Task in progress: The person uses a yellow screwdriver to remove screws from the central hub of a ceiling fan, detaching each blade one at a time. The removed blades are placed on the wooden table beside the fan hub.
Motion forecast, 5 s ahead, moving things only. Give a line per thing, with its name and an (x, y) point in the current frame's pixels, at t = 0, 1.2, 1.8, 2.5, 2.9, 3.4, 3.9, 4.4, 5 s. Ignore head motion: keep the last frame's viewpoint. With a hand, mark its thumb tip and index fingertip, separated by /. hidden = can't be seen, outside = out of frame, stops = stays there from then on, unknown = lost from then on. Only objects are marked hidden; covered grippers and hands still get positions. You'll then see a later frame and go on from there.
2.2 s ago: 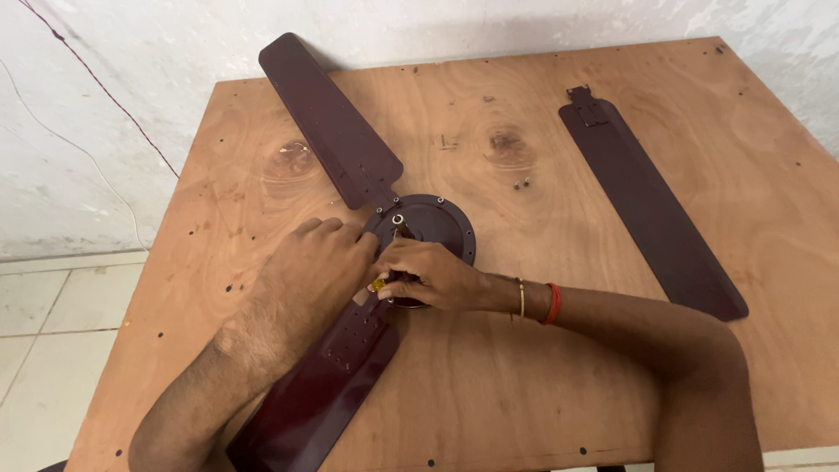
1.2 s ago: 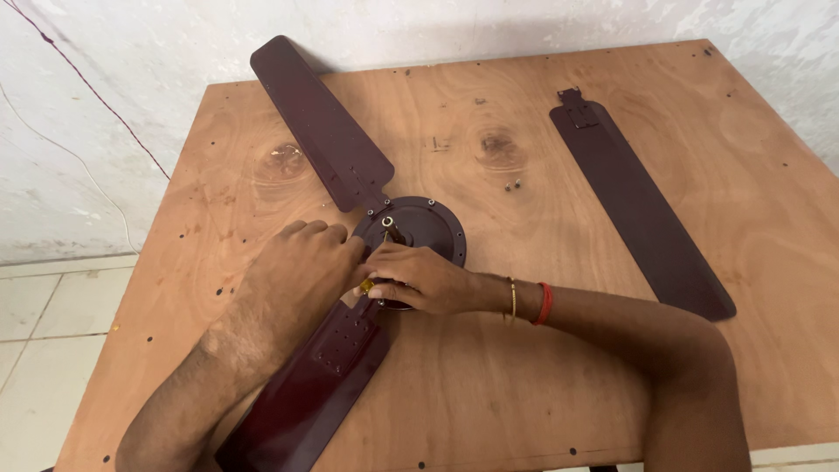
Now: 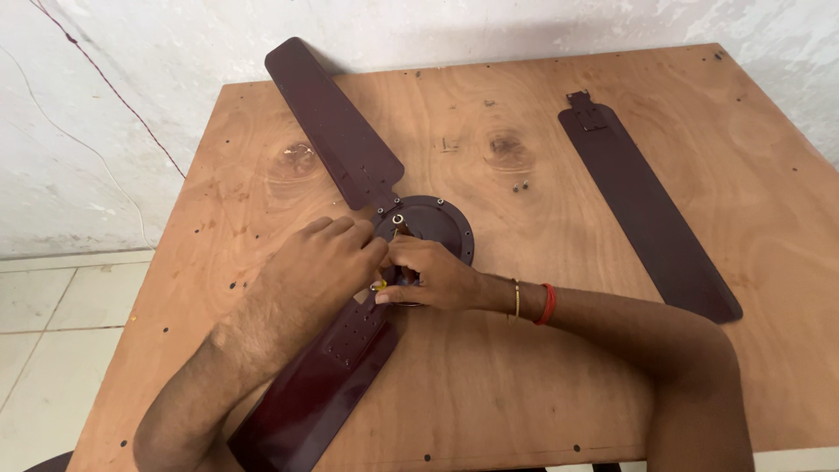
left hand: (362, 271)/(363, 262) (362, 263)/(367, 246) (360, 266)/(349, 263) (328, 273)/(342, 250) (348, 265)/(339, 260) (371, 262)/(326, 274) (352, 262)/(361, 254) (354, 257)/(358, 246) (388, 255)/(330, 275)
right hand: (380, 300)/(379, 276) (382, 293)/(384, 285) (378, 287)/(389, 270) (376, 302)/(372, 269) (376, 303)/(374, 274) (377, 292)/(388, 272) stops

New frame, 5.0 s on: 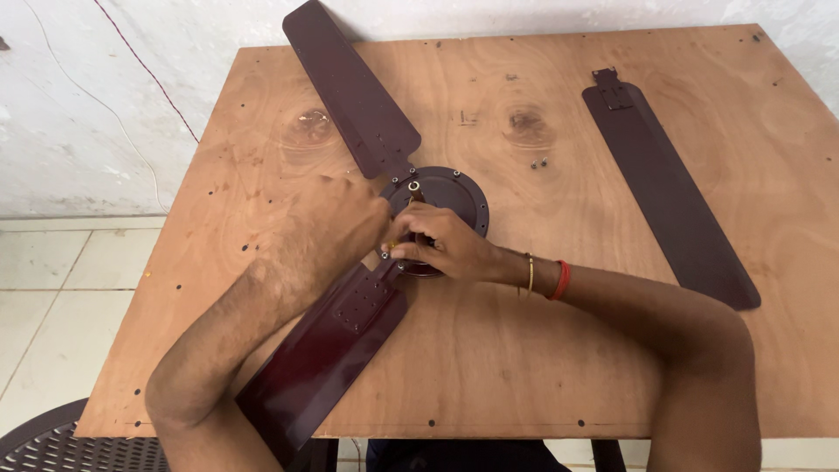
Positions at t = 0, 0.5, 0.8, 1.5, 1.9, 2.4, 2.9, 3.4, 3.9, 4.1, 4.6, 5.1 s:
left hand: (404, 224)/(346, 241) (377, 240)/(369, 224) (383, 237)/(358, 237) (372, 229)/(380, 219) (367, 232)/(362, 221) (385, 225)/(355, 228) (401, 238)/(371, 224) (376, 229)/(362, 219) (364, 233)/(363, 222) (361, 242)/(369, 222) (397, 227)/(352, 239) (354, 236)/(370, 213)

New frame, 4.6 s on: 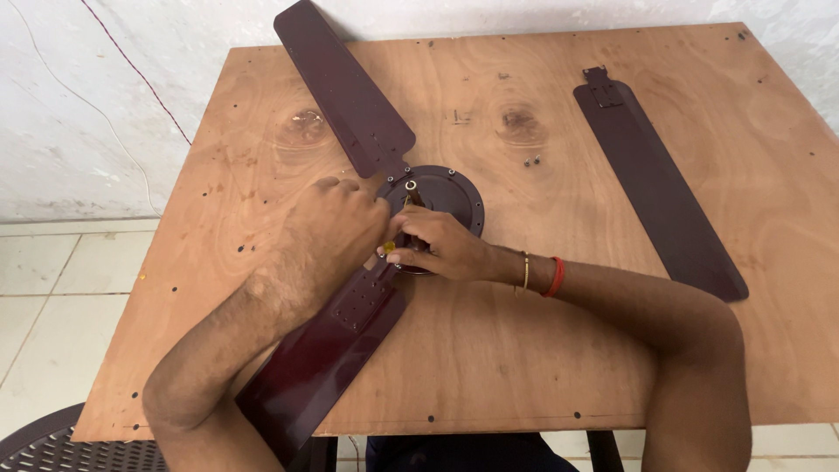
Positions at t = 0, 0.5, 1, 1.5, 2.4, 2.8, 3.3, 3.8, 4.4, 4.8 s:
yellow screwdriver: (388, 244) (391, 235) (391, 237) (393, 247) (370, 226) (375, 232) (382, 236) (384, 237) (395, 253) (388, 256)
small metal screw: hidden hidden hidden hidden (397, 247) (472, 173) (556, 151) (555, 163) stops
left hand: (395, 226)/(351, 238) (353, 235)/(369, 212) (359, 232)/(370, 212) (392, 238)/(365, 223) (369, 239)/(340, 216) (377, 247)/(358, 208) (379, 248)/(359, 218) (379, 246)/(359, 223) (398, 270)/(382, 242) (392, 269)/(383, 239)
right hand: (390, 260)/(389, 249) (394, 252)/(385, 249) (393, 260)/(387, 246) (393, 263)/(391, 247) (405, 253)/(399, 244) (479, 175)/(475, 166) (560, 152)/(558, 146) (558, 163)/(549, 136) (493, 197)/(497, 192) (399, 288)/(403, 261)

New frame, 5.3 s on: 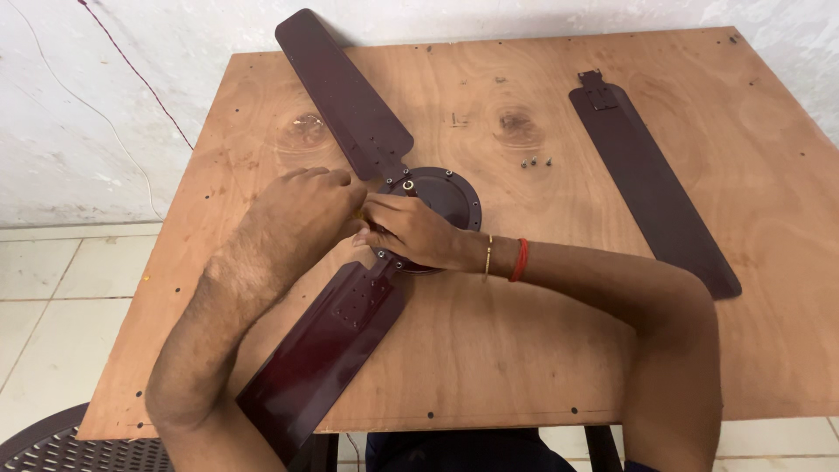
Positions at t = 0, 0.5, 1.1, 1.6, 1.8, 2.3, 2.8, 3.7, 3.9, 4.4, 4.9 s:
left hand: (362, 231)/(345, 208) (362, 224)/(348, 208) (367, 229)/(350, 206) (373, 219)/(346, 204) (365, 218)/(328, 219) (378, 217)/(350, 203) (355, 215)/(356, 207) (375, 204)/(353, 196) (378, 213)/(352, 209) (349, 217)/(358, 204) (379, 222)/(353, 211)
right hand: (356, 243)/(368, 224) (359, 242)/(367, 223) (355, 247)/(366, 219) (359, 241)/(384, 224) (360, 237)/(367, 227) (362, 242)/(371, 214) (368, 241)/(374, 226) (369, 230)/(371, 220) (368, 239)/(376, 210) (370, 236)/(369, 220) (366, 244)/(376, 222)

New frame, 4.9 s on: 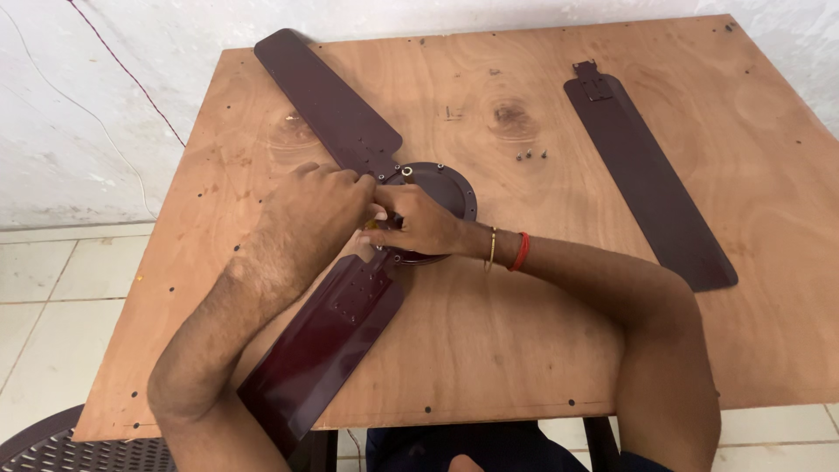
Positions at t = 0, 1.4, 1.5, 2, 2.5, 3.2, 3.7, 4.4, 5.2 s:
left hand: (374, 217)/(348, 207) (380, 214)/(348, 207) (379, 213)/(347, 206) (376, 213)/(342, 207) (351, 210)/(352, 193) (340, 208)/(350, 193) (356, 212)/(347, 199) (349, 210)/(348, 193) (343, 206)/(348, 192)

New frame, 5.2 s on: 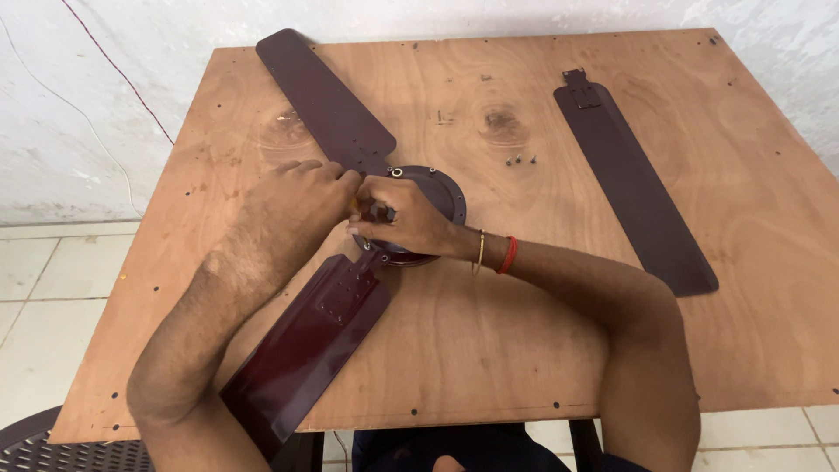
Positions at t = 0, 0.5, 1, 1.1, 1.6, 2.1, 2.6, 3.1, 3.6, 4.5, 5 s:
left hand: (334, 206)/(339, 193) (328, 205)/(343, 196) (361, 208)/(339, 191) (363, 210)/(340, 190) (352, 204)/(353, 189) (365, 218)/(346, 192) (356, 207)/(342, 190) (365, 210)/(331, 203) (354, 209)/(340, 192) (358, 218)/(339, 193) (364, 210)/(343, 198)

